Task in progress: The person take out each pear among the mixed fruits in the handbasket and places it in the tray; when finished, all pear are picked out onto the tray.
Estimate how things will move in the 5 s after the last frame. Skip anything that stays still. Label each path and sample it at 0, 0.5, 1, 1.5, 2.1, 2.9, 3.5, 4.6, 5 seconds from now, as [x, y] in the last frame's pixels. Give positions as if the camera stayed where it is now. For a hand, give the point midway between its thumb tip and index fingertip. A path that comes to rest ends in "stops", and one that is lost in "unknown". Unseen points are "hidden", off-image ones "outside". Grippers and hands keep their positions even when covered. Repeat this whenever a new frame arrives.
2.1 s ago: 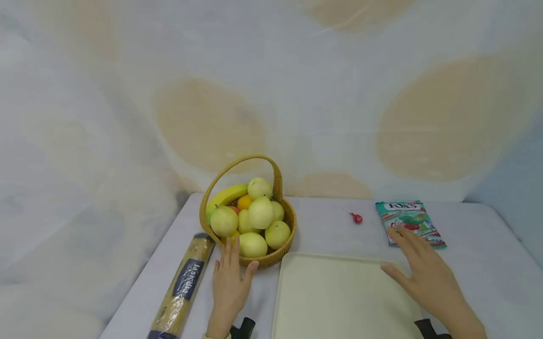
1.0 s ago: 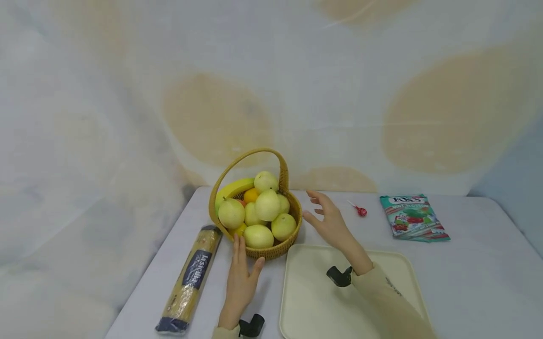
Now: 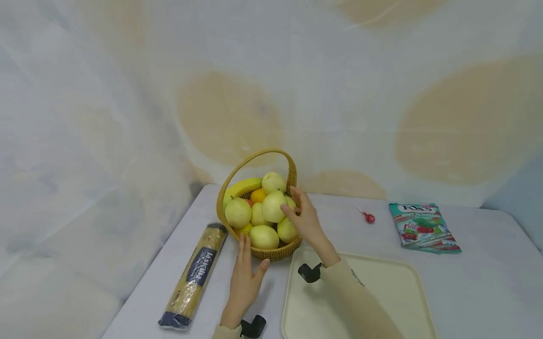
pale yellow-green pear: [275, 206] [275, 206] [275, 205] [271, 209] [294, 209] [317, 233] [313, 247] [308, 254] [309, 256]
right hand: [287, 196] [282, 196] [275, 198] [270, 205] [294, 205] [318, 229] [314, 244] [305, 247] [309, 226]

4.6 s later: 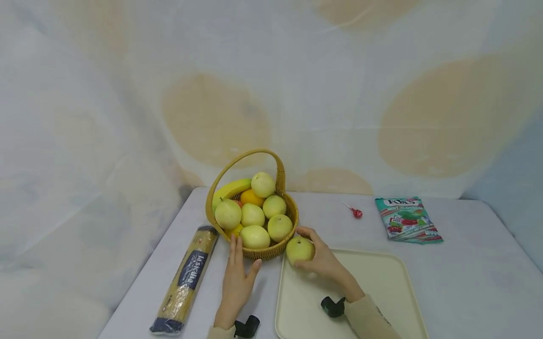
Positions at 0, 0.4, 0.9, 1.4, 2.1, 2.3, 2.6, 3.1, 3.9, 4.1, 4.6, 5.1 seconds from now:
pale yellow-green pear: [300, 251] [300, 253] [300, 253] [300, 253] [300, 253] [300, 253] [300, 253] [300, 253] [298, 255] [297, 258] [307, 268] [307, 268]
right hand: [296, 244] [300, 224] [284, 215] [276, 217] [271, 220] [271, 221] [273, 222] [275, 219] [269, 227] [269, 227] [272, 220] [276, 217]

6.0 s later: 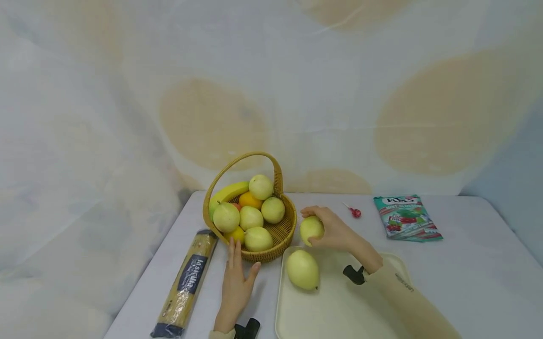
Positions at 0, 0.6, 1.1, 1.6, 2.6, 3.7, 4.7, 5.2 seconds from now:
pale yellow-green pear: [303, 270] [303, 270] [303, 270] [303, 270] [296, 265] [295, 259] stops
pale yellow-green pear: [313, 231] [330, 251] [331, 260] stops
right hand: [306, 227] [323, 246] [323, 256] [317, 256] [300, 268] [297, 253] [284, 237] [269, 229]

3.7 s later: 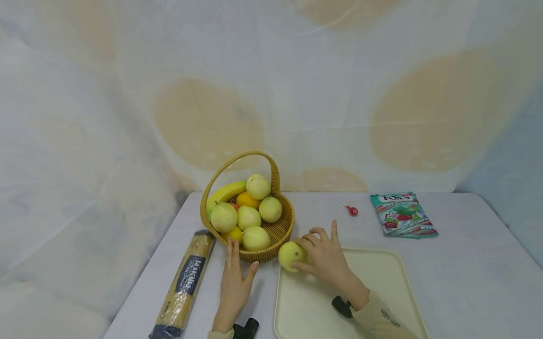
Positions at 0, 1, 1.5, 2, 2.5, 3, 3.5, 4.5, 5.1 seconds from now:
pale yellow-green pear: [256, 238] [256, 238] [256, 238] [256, 238] [256, 238] [255, 238] [255, 236] [273, 215] [321, 211]
right hand: [295, 252] [282, 236] [267, 228] [256, 226] [244, 227] [244, 228] [244, 233] [269, 210] [318, 204]

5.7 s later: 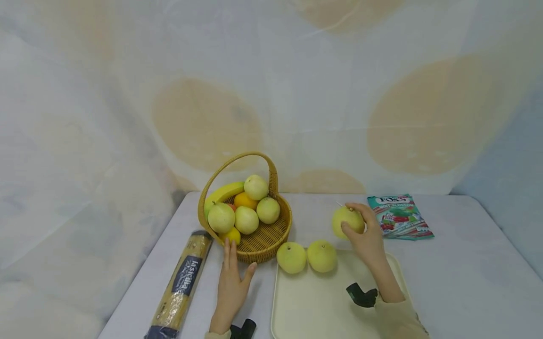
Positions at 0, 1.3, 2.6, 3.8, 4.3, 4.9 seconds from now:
pale yellow-green pear: [348, 223] [352, 250] [351, 255] [356, 258] stops
right hand: [345, 214] [349, 240] [347, 246] [338, 228] [306, 214] [270, 205]

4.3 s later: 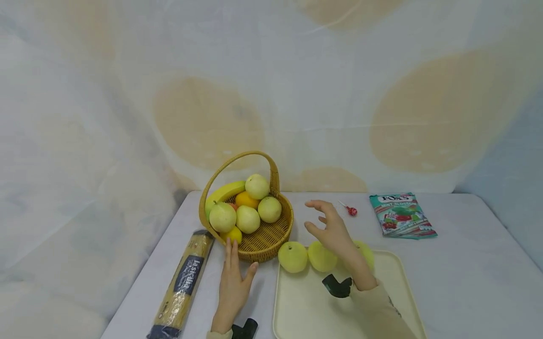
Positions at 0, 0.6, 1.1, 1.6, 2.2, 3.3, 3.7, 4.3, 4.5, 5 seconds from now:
pale yellow-green pear with stem: [222, 217] [222, 217] [222, 217] [222, 217] [222, 217] [222, 218] [231, 212] [256, 197] [265, 195] [286, 192]
right hand: [307, 214] [271, 205] [252, 203] [240, 202] [230, 203] [219, 215] [229, 208] [257, 192] [266, 189] [288, 187]

